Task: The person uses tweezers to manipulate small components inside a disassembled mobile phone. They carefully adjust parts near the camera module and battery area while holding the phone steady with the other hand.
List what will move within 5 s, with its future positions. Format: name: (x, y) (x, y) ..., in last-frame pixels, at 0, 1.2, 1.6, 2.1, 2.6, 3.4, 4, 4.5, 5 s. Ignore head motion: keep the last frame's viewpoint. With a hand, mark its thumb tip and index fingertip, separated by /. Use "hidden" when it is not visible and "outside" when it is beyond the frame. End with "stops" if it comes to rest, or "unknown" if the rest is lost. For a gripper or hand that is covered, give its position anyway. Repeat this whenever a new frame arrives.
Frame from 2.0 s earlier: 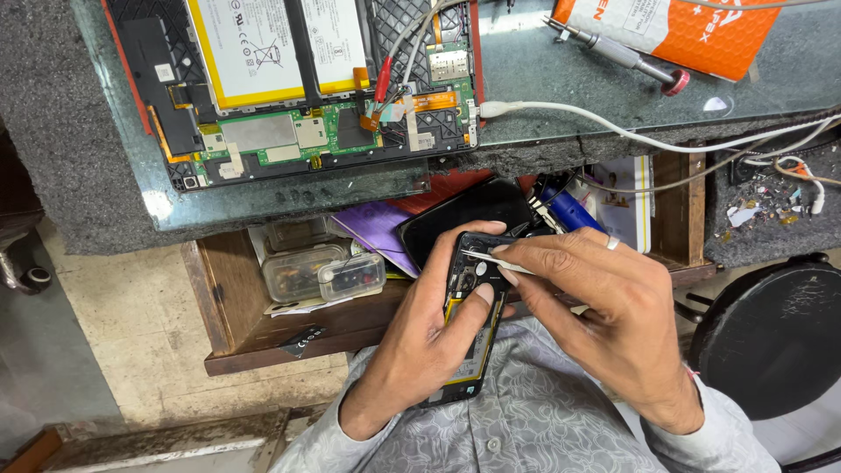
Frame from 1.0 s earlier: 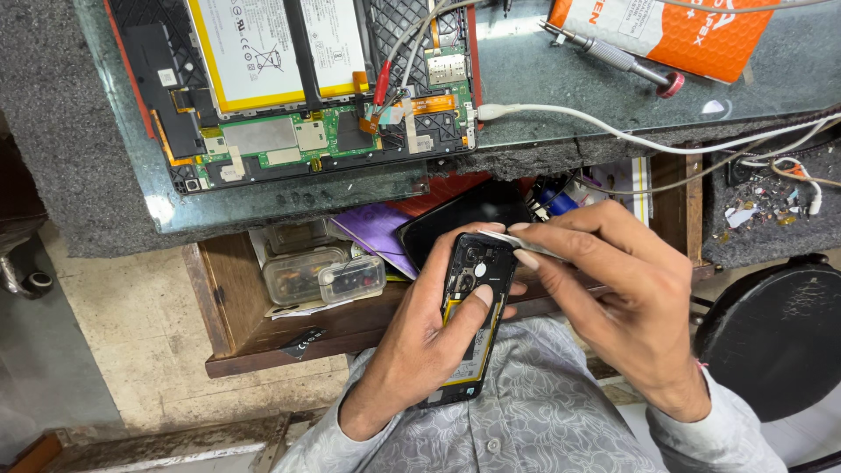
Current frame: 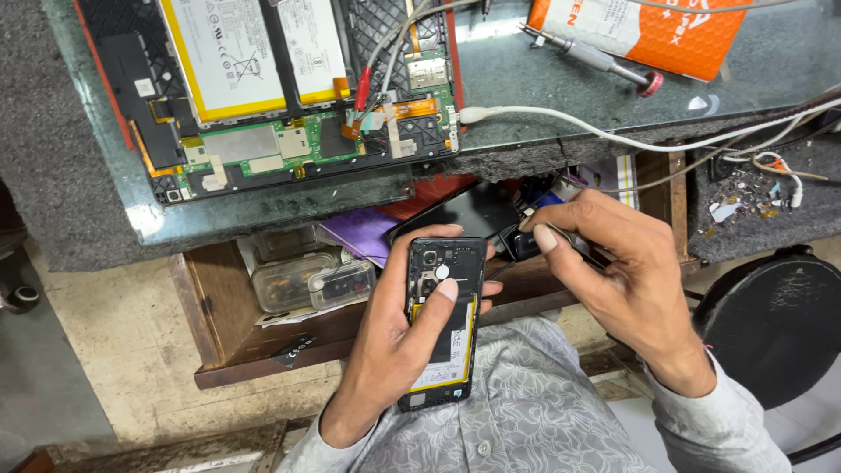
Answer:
opened black smartphone with exposed battery: (442, 323) (439, 327) (432, 318) (436, 305) (443, 298) (447, 303) (445, 302) (450, 303) (452, 309)
metal tweezers: (565, 236) (552, 225) (535, 235) (472, 267) (467, 271) (465, 269) (463, 269) (471, 256) (525, 218)
left hand: (452, 281)/(457, 230) (450, 287)/(457, 244) (447, 278)/(457, 216) (384, 235)/(445, 196) (380, 226)/(451, 185) (387, 231)/(456, 194) (382, 233)/(454, 195) (386, 233)/(461, 195) (398, 236)/(470, 203)
right hand: (543, 237)/(535, 218) (518, 232)/(523, 177) (523, 247)/(534, 206) (495, 300)/(473, 266) (484, 306)/(464, 272) (478, 308)/(457, 271) (472, 300)/(454, 270) (478, 286)/(464, 257) (521, 248)/(520, 219)

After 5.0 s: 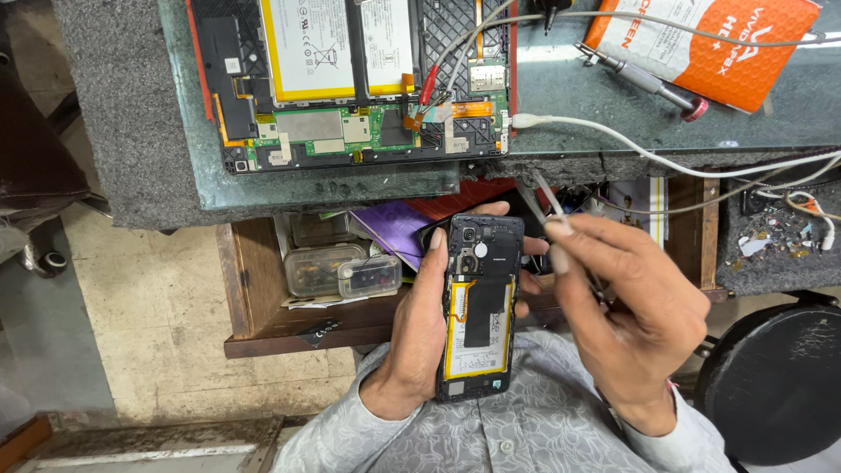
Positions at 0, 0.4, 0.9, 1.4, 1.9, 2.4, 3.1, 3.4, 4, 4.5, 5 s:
opened black smartphone with exposed battery: (478, 307) (475, 304) (478, 313) (484, 321) (488, 323) (491, 325) (485, 329) stops
metal tweezers: (562, 223) (501, 282) (528, 290) (533, 283) (551, 288) (558, 283) (566, 277) (554, 286) (546, 286) (554, 273) (577, 269)
left hand: (435, 231)/(505, 207) (425, 233)/(494, 204) (449, 241)/(508, 216) (465, 249)/(527, 230) (473, 247)/(536, 235) (458, 241)/(532, 236) (453, 239)/(531, 241) (448, 238)/(525, 246) stops
right hand: (554, 253)/(558, 224) (515, 303)/(516, 269) (493, 276)/(496, 250) (505, 266)/(514, 253) (516, 252)/(534, 244) (793, 232)/(792, 236) (577, 289)/(579, 258) (557, 301)/(559, 270) (542, 300)/(547, 270) (553, 284)/(560, 261) (582, 277)/(590, 255)

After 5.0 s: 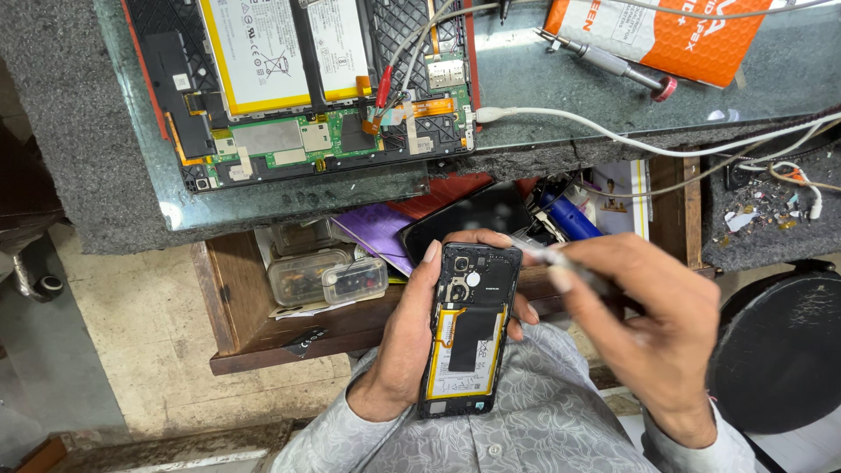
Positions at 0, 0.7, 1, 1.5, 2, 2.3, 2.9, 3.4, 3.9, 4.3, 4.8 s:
metal tweezers: (557, 260) (526, 270) (526, 271) (523, 274) (517, 271) (528, 269) (518, 277) (513, 278) (526, 268) (518, 278) (516, 278)
right hand: (563, 268)/(569, 245) (529, 286)/(530, 254) (530, 287)/(529, 257) (525, 294)/(526, 260) (517, 287)/(522, 258) (530, 286)/(531, 257) (523, 295)/(522, 261) (513, 295)/(515, 264) (529, 283)/(532, 256) (523, 297)/(524, 265) (520, 296)/(519, 266)

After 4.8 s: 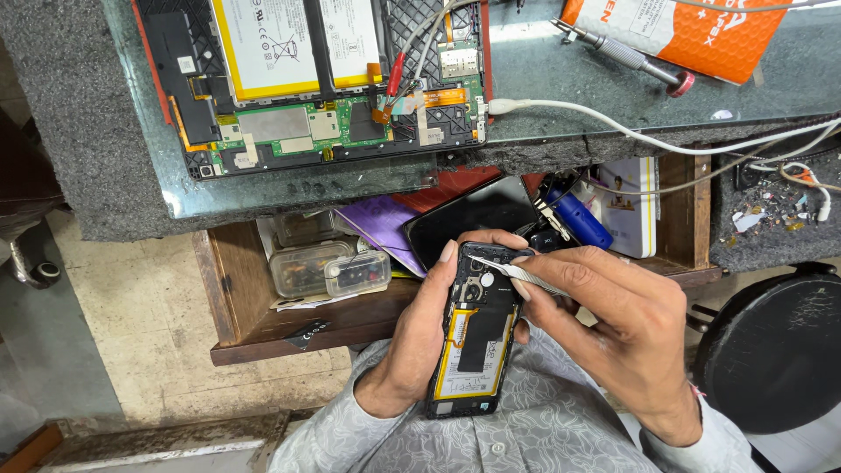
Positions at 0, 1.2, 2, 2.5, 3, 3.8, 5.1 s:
opened black smartphone with exposed battery: (478, 330) (476, 328) (477, 330) (478, 330) (473, 327) (475, 326) (441, 320)
metal tweezers: (523, 275) (542, 261) (521, 265) (519, 266) (511, 263) (539, 236) hidden
left hand: (445, 241)/(516, 245) (447, 239)/(527, 243) (448, 240)/(521, 242) (445, 243)/(518, 245) (437, 241)/(511, 242) (441, 241)/(513, 240) (400, 234)/(470, 231)
right hand: (527, 293)/(526, 262) (543, 273)/(539, 240) (545, 289)/(526, 251) (538, 282)/(523, 254) (524, 277)/(517, 250) (557, 249)/(557, 226) (725, 333)/(715, 261)

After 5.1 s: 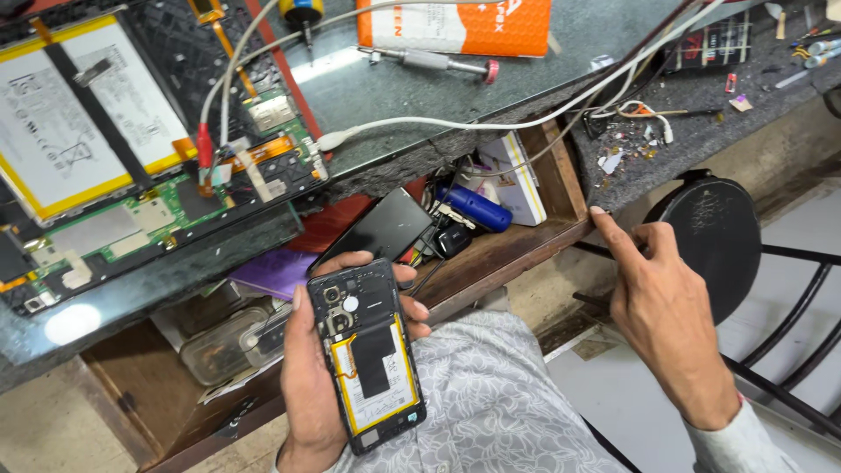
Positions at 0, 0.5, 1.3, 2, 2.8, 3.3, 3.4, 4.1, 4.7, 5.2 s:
opened black smartphone with exposed battery: (365, 355) (376, 352) (245, 323) (144, 337) (59, 235) (60, 215) (43, 223) stops
metal tweezers: hidden (649, 277) (405, 241) (372, 239) (341, 235) (314, 232) (308, 232) (318, 173) (323, 148) (285, 208)
left hand: (295, 287)/(366, 258) (303, 281)/(374, 249) (91, 369)/(191, 214) outside/(19, 252) (38, 227)/outside (36, 257)/outside (38, 254)/outside (247, 238)/(213, 209) (237, 232)/(211, 203) (219, 264)/(182, 223)
right hand: (626, 266)/(596, 207) (677, 303)/(610, 224) (415, 293)/(388, 262) (392, 257)/(372, 221) (344, 249)/(344, 226) (326, 248)/(316, 216) (323, 250)/(310, 217) (345, 198)/(345, 171) (331, 169)/(340, 144) (306, 225)/(300, 199)

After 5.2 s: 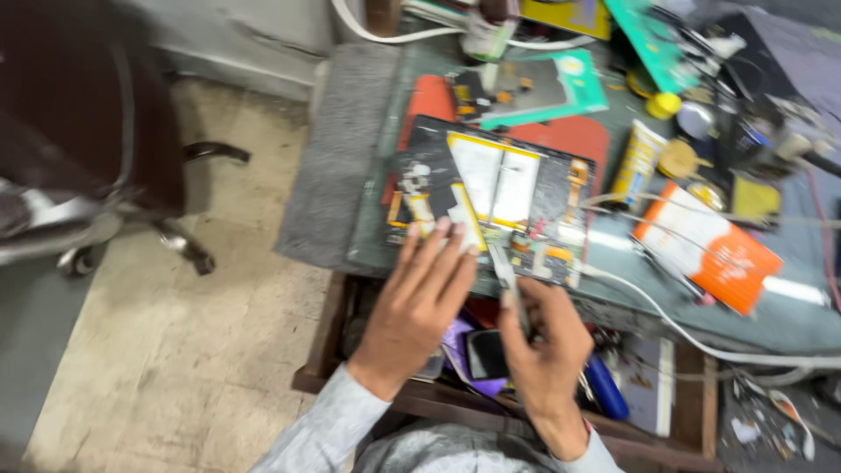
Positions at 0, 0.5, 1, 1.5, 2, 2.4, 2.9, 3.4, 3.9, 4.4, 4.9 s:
opened black smartphone with exposed battery: (440, 200) (440, 200) (432, 238) (432, 251) (441, 250) (459, 285) (452, 322) (460, 330) stops
metal tweezers: (507, 282) (495, 301) (496, 320) (497, 333) (508, 323) (513, 357) (499, 386) (499, 384) stops
left hand: (459, 284)/(468, 250) (429, 303)/(398, 276) (428, 291)/(419, 283) (435, 291)/(443, 274) (450, 300)/(450, 266) (457, 326)/(459, 284) (451, 360)/(455, 319) (459, 365)/(463, 324) (453, 357)/(458, 318) (452, 358)/(456, 317) (454, 363)/(459, 325)
right hand: (510, 301)/(522, 284) (494, 317)/(505, 298) (493, 333)/(502, 313) (489, 350)/(502, 321) (528, 332)/(516, 302) (525, 364)/(521, 340) (508, 400)/(504, 366) (522, 396)/(504, 363) (515, 388)/(504, 361) (498, 396)/(503, 372) (507, 387)/(498, 355)

